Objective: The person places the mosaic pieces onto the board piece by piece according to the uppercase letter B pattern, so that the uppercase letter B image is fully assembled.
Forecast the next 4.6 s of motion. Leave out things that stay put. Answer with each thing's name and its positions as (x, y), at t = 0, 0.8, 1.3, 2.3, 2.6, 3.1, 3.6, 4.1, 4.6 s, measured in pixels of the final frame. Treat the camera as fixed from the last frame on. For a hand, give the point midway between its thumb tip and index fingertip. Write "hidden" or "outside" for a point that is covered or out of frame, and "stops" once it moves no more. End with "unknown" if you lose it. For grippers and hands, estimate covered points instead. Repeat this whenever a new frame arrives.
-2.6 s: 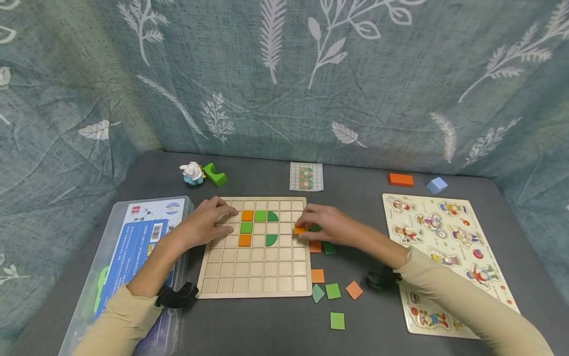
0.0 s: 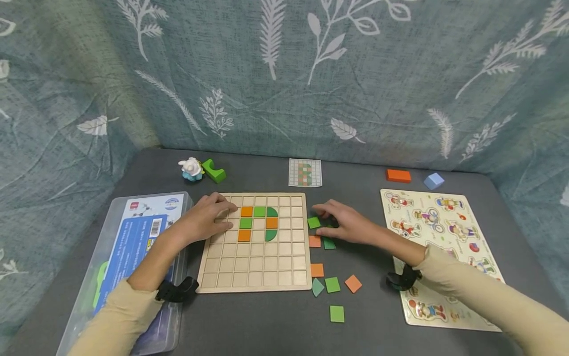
light green square tile: (314, 222) (314, 221) (281, 229) (257, 235) stops
right hand: (302, 219) (301, 221) (270, 230) (245, 237) (246, 238) (247, 241) (299, 234) (323, 236) (322, 223)

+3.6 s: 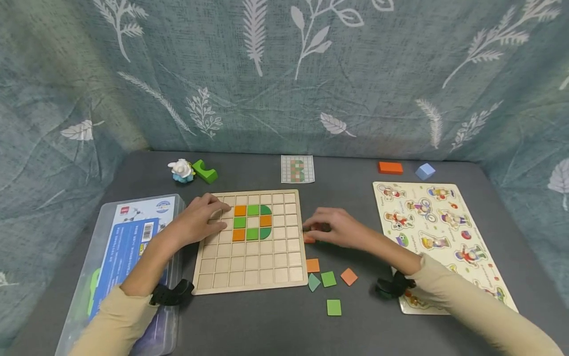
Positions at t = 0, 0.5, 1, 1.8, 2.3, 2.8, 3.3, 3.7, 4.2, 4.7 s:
light green square tile: hidden (324, 226) (324, 226) (324, 227) (279, 239) (240, 246) stops
right hand: (292, 231) (317, 232) (316, 219) (312, 226) (268, 240) (232, 249) (227, 252) (229, 253) (235, 255) (299, 262)

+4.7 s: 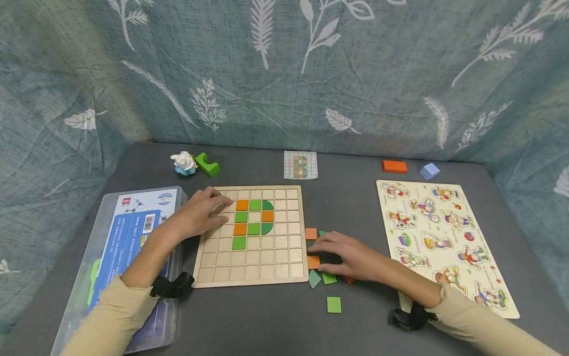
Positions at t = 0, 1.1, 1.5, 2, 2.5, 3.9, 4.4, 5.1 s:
orange square tile: (313, 262) (314, 261) (315, 248) (273, 238) (253, 243) stops
right hand: (300, 258) (306, 263) (305, 251) (265, 240) (244, 244) (245, 247) (292, 227) (312, 234)

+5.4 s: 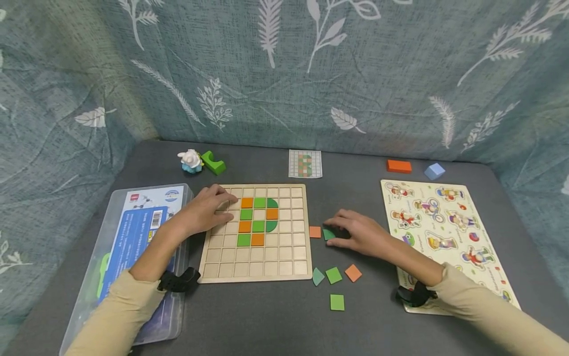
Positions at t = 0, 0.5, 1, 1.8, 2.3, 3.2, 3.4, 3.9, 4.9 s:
dark green quarter-circle tile: (328, 234) (328, 234) (329, 233) (268, 237) stops
light green square tile: (333, 275) (333, 275) (333, 275) (333, 275) (333, 275) (333, 275) (333, 275) (333, 275) (310, 261)
right hand: (313, 233) (313, 231) (314, 232) (257, 238) (258, 239) (316, 250) (319, 262) (320, 274) (299, 265)

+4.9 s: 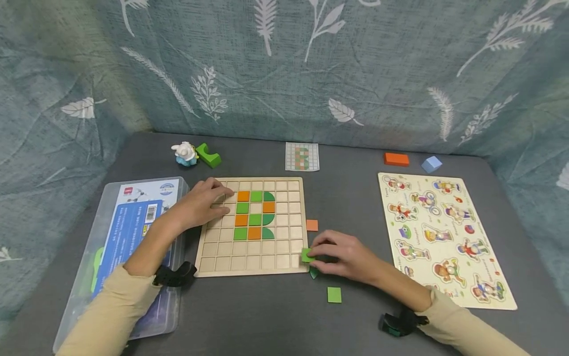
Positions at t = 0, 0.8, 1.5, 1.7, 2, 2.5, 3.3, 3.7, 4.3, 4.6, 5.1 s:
light green square tile: (308, 255) (266, 247) stops
right hand: (297, 259) (258, 250) (255, 249) (256, 251) (259, 252) (292, 268) (309, 272) (311, 269) (305, 266) (306, 264) (298, 263)

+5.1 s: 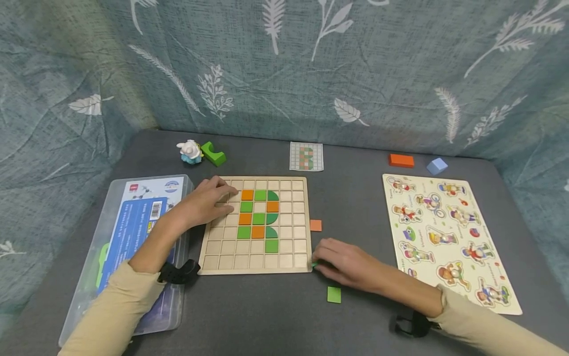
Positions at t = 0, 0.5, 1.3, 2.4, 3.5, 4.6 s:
dark green quarter-circle tile: (317, 263) (279, 255) (269, 261) stops
right hand: (302, 262) (268, 255) (257, 260) (307, 226) (303, 223) (299, 227)

